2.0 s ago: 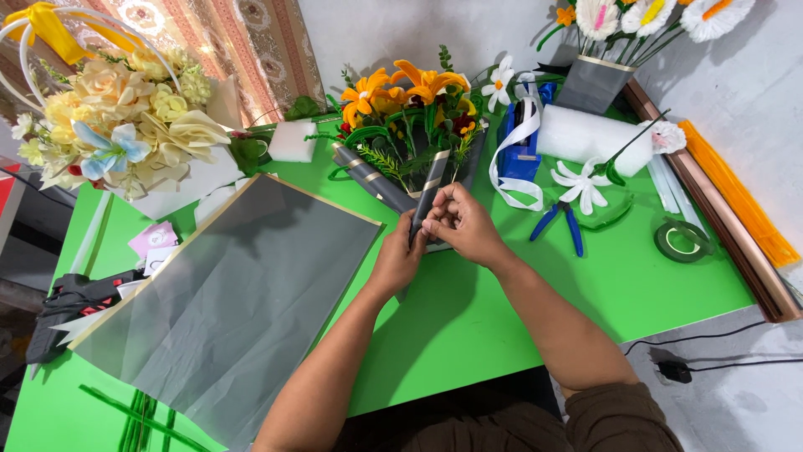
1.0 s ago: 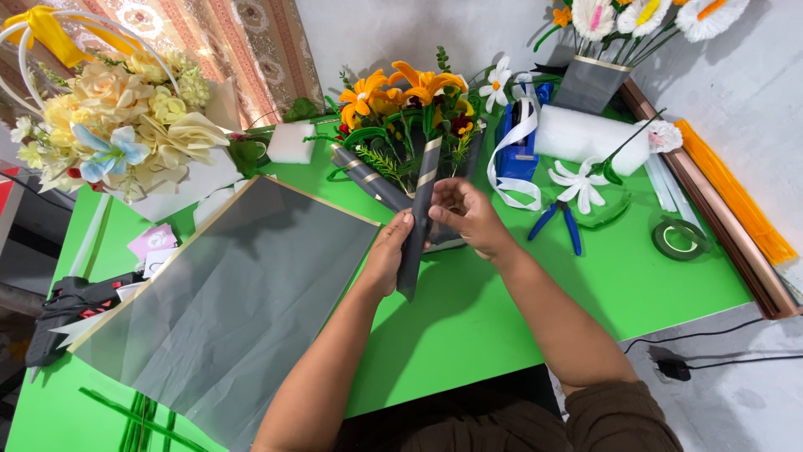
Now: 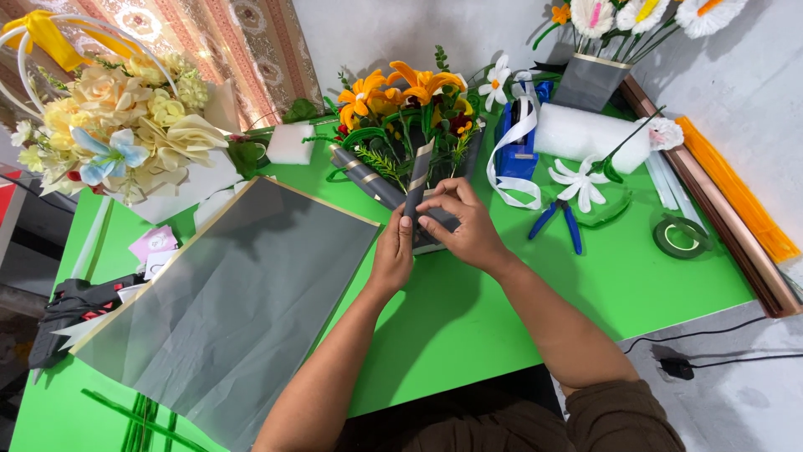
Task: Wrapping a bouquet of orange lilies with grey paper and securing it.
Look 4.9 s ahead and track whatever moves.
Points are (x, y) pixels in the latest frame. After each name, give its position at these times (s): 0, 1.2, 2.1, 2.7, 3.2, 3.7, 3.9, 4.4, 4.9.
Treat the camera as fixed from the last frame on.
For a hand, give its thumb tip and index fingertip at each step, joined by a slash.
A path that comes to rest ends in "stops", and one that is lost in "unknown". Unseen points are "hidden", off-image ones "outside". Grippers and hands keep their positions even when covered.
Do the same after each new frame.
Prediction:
rolled grey paper with gold trim: (413, 205) (408, 196) (420, 221) (433, 215) (443, 199) (426, 191) (426, 190) (433, 190) (435, 189)
left hand: (405, 217)/(416, 202) (404, 226)/(394, 191) (418, 223)/(429, 223) (421, 225)/(437, 220) (428, 230)/(423, 212) (409, 221)/(406, 208) (407, 220)/(404, 207) (411, 219)/(411, 211) (413, 221)/(410, 210)
right hand: (421, 220)/(421, 207) (426, 227)/(431, 227) (435, 207)/(479, 141) (422, 224)/(451, 156) (432, 204)/(463, 157) (474, 171)/(487, 157) (425, 203)/(428, 204) (414, 209)/(415, 212) (414, 208)/(423, 220)

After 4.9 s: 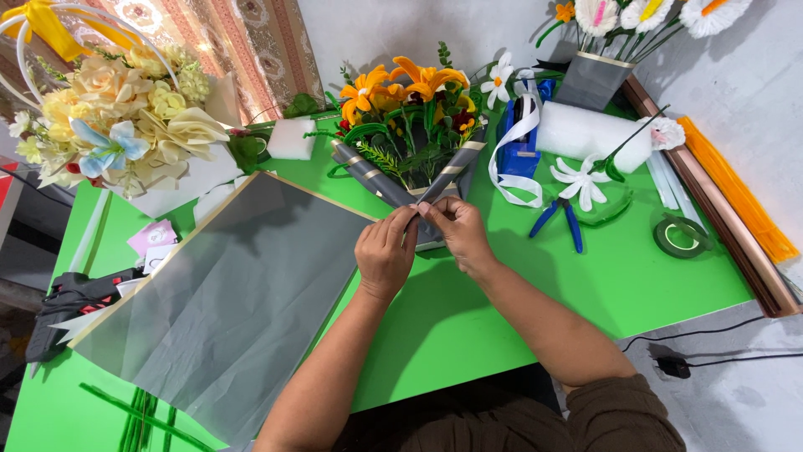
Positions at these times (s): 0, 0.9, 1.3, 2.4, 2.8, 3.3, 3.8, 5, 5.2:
rolled grey paper with gold trim: (438, 186) (445, 183) (453, 187) (465, 181) stops
left hand: (416, 217)/(413, 206) (428, 224)/(423, 205) (429, 226)/(427, 207) (441, 244)/(448, 227) (440, 237)/(445, 213) (450, 262)/(451, 226) (447, 265)/(451, 226) (442, 261)/(450, 223) (439, 257)/(449, 223)
right hand: (417, 204)/(425, 217) (434, 199)/(437, 185) (431, 206)/(429, 184) (460, 180)/(473, 166) stops

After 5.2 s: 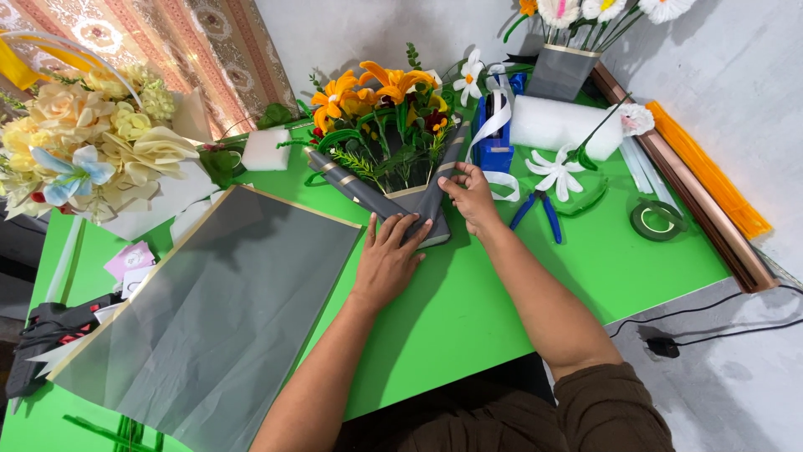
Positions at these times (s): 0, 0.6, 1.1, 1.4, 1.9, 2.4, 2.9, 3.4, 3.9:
left hand: (422, 257)/(429, 223) (415, 261)/(429, 229) (410, 271)/(434, 234) stops
right hand: (439, 178)/(456, 165) (448, 172)/(468, 155) (512, 137)/(508, 144) (502, 139)/(504, 142) (499, 154)/(501, 160) (501, 165)/(506, 168) (488, 166)/(491, 164) (416, 219)/(402, 181) (414, 223)/(405, 183)

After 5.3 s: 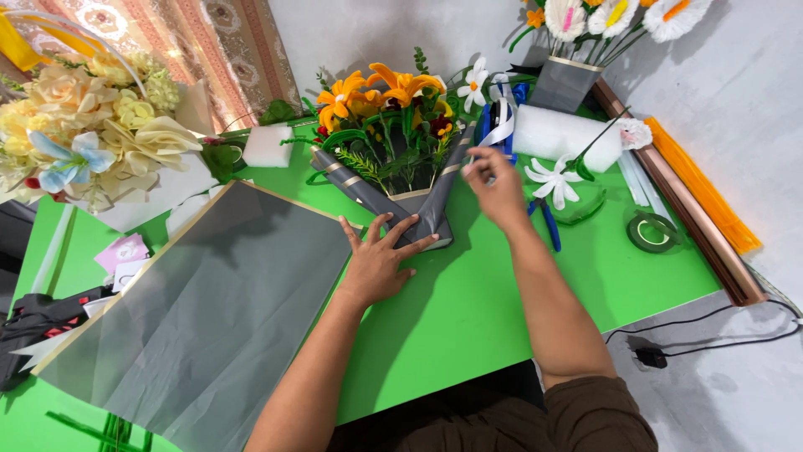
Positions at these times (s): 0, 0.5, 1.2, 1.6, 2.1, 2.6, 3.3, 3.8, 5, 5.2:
right hand: (467, 170)/(468, 153) (522, 155)/(529, 150) (506, 175)/(533, 146) (507, 150)/(513, 153) (510, 145)/(505, 152) (502, 163)/(501, 175) (500, 163)/(503, 181) (497, 175)/(501, 190) (421, 223)/(436, 229) (420, 226)/(437, 230)

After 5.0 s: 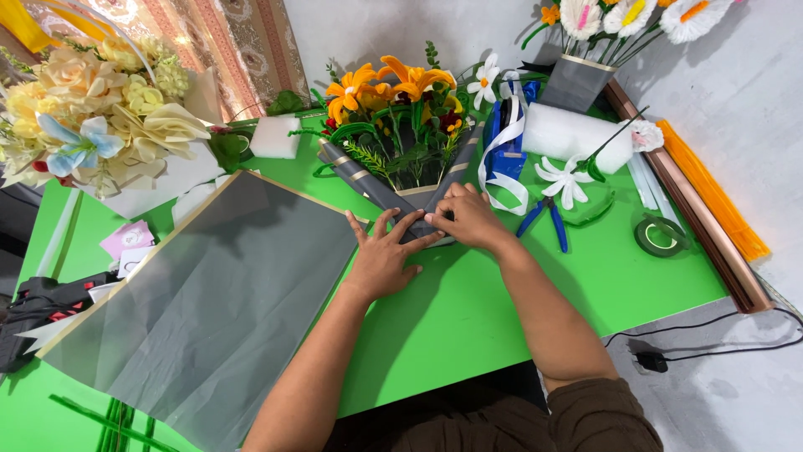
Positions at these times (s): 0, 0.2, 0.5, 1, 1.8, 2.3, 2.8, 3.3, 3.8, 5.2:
left hand: (415, 270)/(436, 238) (416, 270)/(437, 239) (416, 270)/(436, 239) (416, 270)/(435, 239) (415, 270)/(436, 238) (415, 271)/(437, 238) (415, 271)/(437, 237) (415, 270)/(437, 238) (418, 269)/(436, 238) (403, 217)/(370, 216)
right hand: (427, 219)/(442, 226) (425, 222)/(443, 227) (423, 219)/(443, 224) (425, 223)/(446, 224) (425, 224)/(453, 219) (439, 215)/(452, 217) (454, 210)/(460, 217) (439, 217)/(460, 210) (450, 221)/(468, 208) (429, 207)/(429, 204)

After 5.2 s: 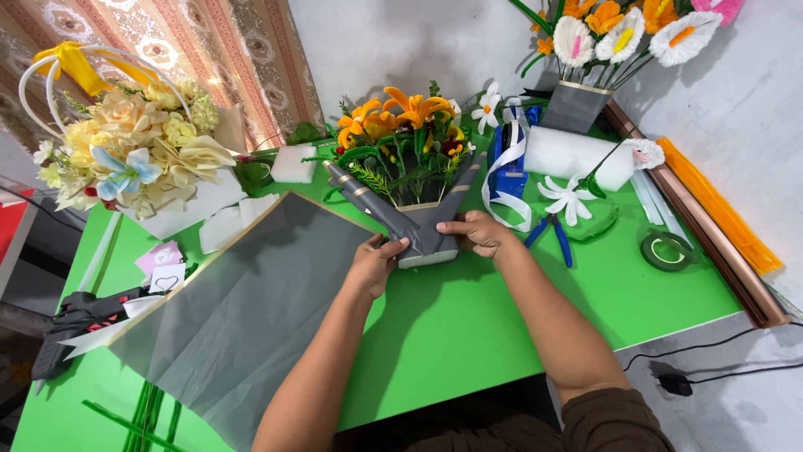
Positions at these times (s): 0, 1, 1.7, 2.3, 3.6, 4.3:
rolled grey paper with gold trim: (454, 200) hidden (465, 203) (472, 217) hidden (464, 215)
orange lily bouquet in grey wrap: (404, 158) (397, 162) (394, 146) (394, 154) (388, 166) (395, 144)
left hand: (410, 236)/(381, 237) (403, 255)/(398, 236) (415, 256)/(384, 223) (411, 258)/(402, 237) (409, 261)/(394, 229) (414, 263)/(388, 222)
right hand: (435, 227)/(436, 225) (431, 246)/(428, 216) (424, 244)/(423, 208) (419, 256)/(418, 225) (424, 258)/(423, 225) (416, 256)/(417, 221)

